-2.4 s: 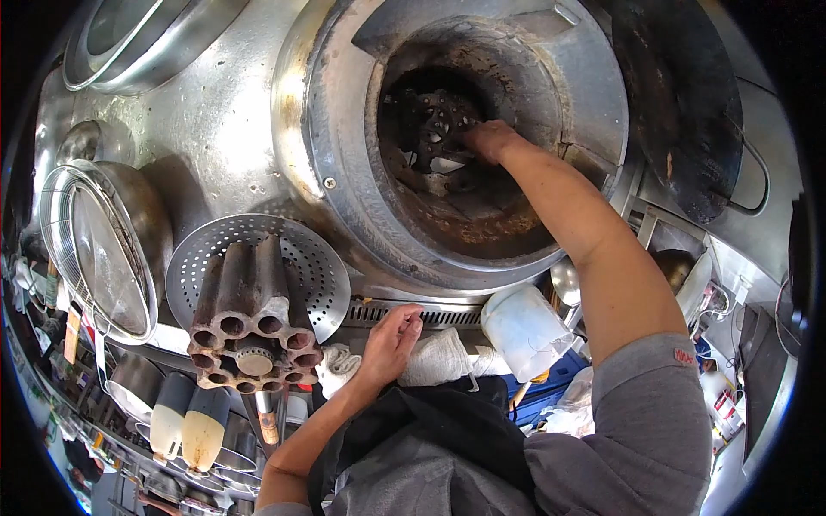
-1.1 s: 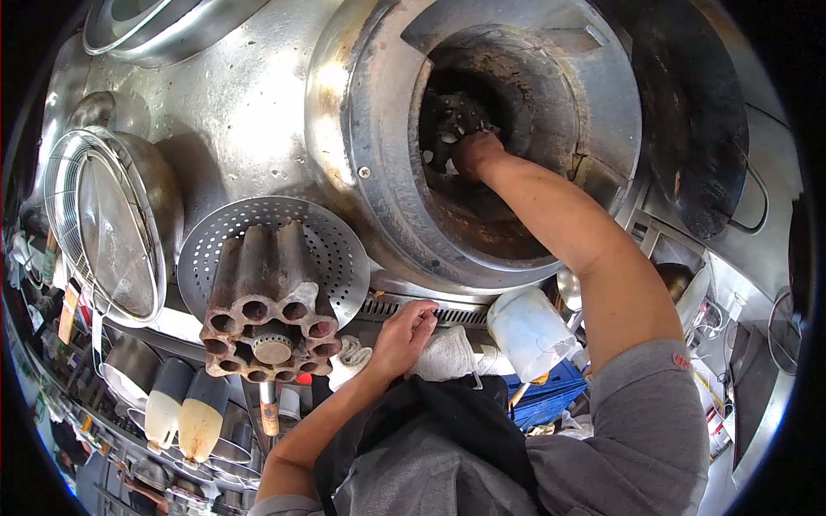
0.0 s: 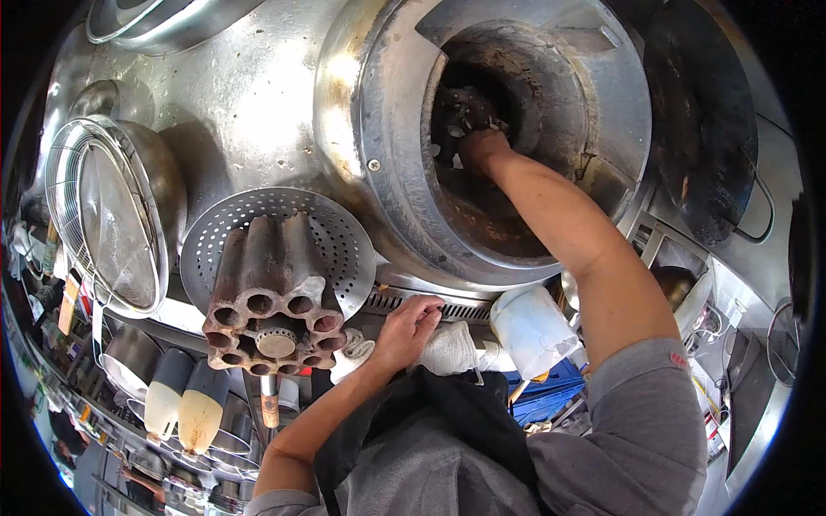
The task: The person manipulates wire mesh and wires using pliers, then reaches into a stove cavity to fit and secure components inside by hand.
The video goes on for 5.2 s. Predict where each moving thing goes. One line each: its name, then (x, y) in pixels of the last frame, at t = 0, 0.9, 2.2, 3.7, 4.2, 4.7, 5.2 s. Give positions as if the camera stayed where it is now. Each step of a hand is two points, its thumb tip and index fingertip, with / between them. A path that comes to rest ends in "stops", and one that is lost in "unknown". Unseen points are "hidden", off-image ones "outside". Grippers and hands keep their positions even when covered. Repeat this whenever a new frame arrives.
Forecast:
pliers with yellow and black handles: hidden hidden hidden (581, 407) outside outside outside
left hand: (436, 314)/(439, 302) (436, 313)/(440, 301) (437, 316)/(441, 304) (578, 455)/(593, 425) outside outside outside
right hand: (474, 158)/(471, 152) (473, 161)/(473, 154) (472, 161)/(470, 151) (568, 452)/(563, 379) outside outside outside

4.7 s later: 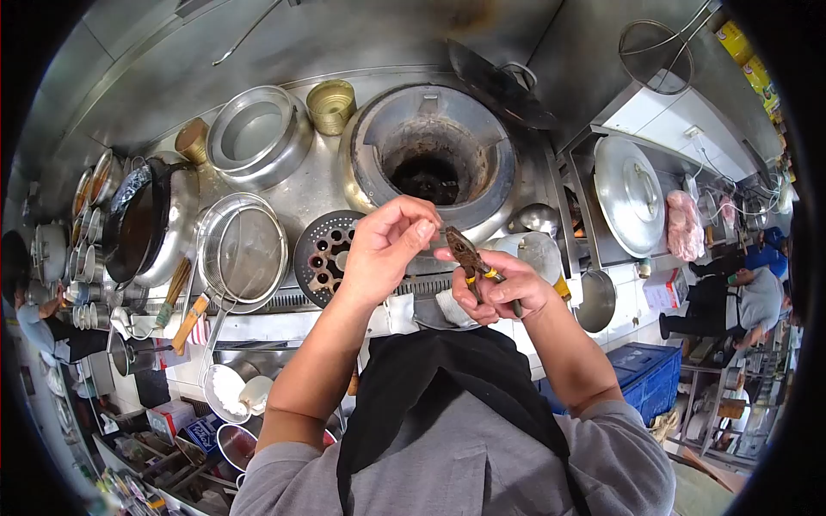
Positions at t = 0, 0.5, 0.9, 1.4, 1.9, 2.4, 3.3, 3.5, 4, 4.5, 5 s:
pliers with yellow and black handles: (472, 262) (549, 232) (561, 225) (495, 201) hidden hidden hidden hidden hidden hidden hidden
short thin metal wire: (440, 230) (525, 199) (542, 200) (466, 186) (441, 188) hidden hidden hidden hidden hidden hidden
left hand: (429, 227)/(435, 224) (518, 185)/(522, 192) (530, 189)/(534, 187) (446, 188)/(448, 177) (429, 246)/(436, 240) (434, 251)/(443, 249) (433, 252)/(442, 250) unknown
right hand: (499, 298)/(438, 253) (577, 247)/(513, 225) (583, 232)/(528, 221) (509, 204)/(471, 201) (462, 181)/(451, 179) (449, 186)/(449, 189) (447, 186)/(448, 188) (445, 186)/(449, 188) (450, 188)/(451, 189) (448, 189)/(448, 193) (443, 197)/(444, 198)

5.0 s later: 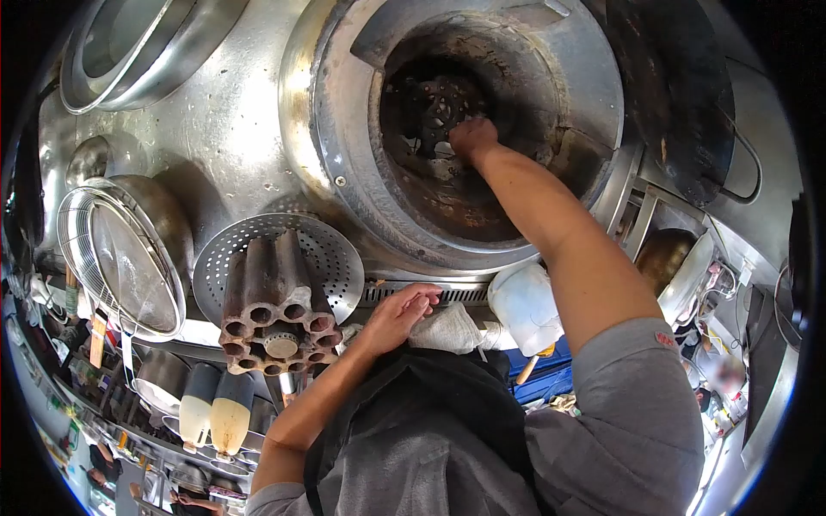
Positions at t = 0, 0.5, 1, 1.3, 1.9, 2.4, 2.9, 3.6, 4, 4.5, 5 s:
right hand: (463, 141)/(463, 139) (476, 118)/(479, 110) (475, 121)/(477, 106) (476, 118)/(475, 106) (476, 119)/(477, 108) (477, 104)/(468, 97) (475, 96)/(469, 92) (474, 97)/(465, 93) (490, 97)/(482, 91) (495, 112)/(494, 111) (495, 111)/(490, 108)

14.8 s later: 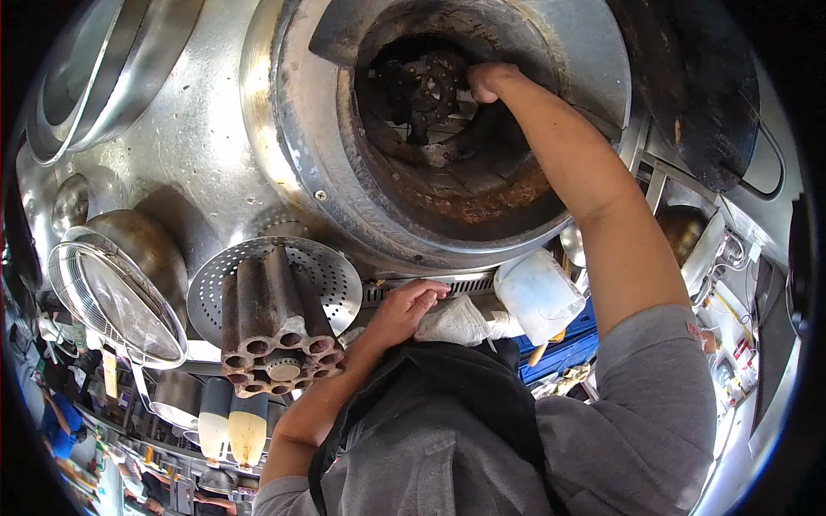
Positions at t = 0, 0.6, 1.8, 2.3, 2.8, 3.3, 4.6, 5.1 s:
right hand: (488, 94)/(485, 92) (487, 99)/(481, 96) (487, 105)/(483, 104) (488, 100)/(483, 100) (487, 102)/(480, 101) (477, 108)/(472, 106) (474, 121)/(474, 117) (475, 117)/(469, 113)

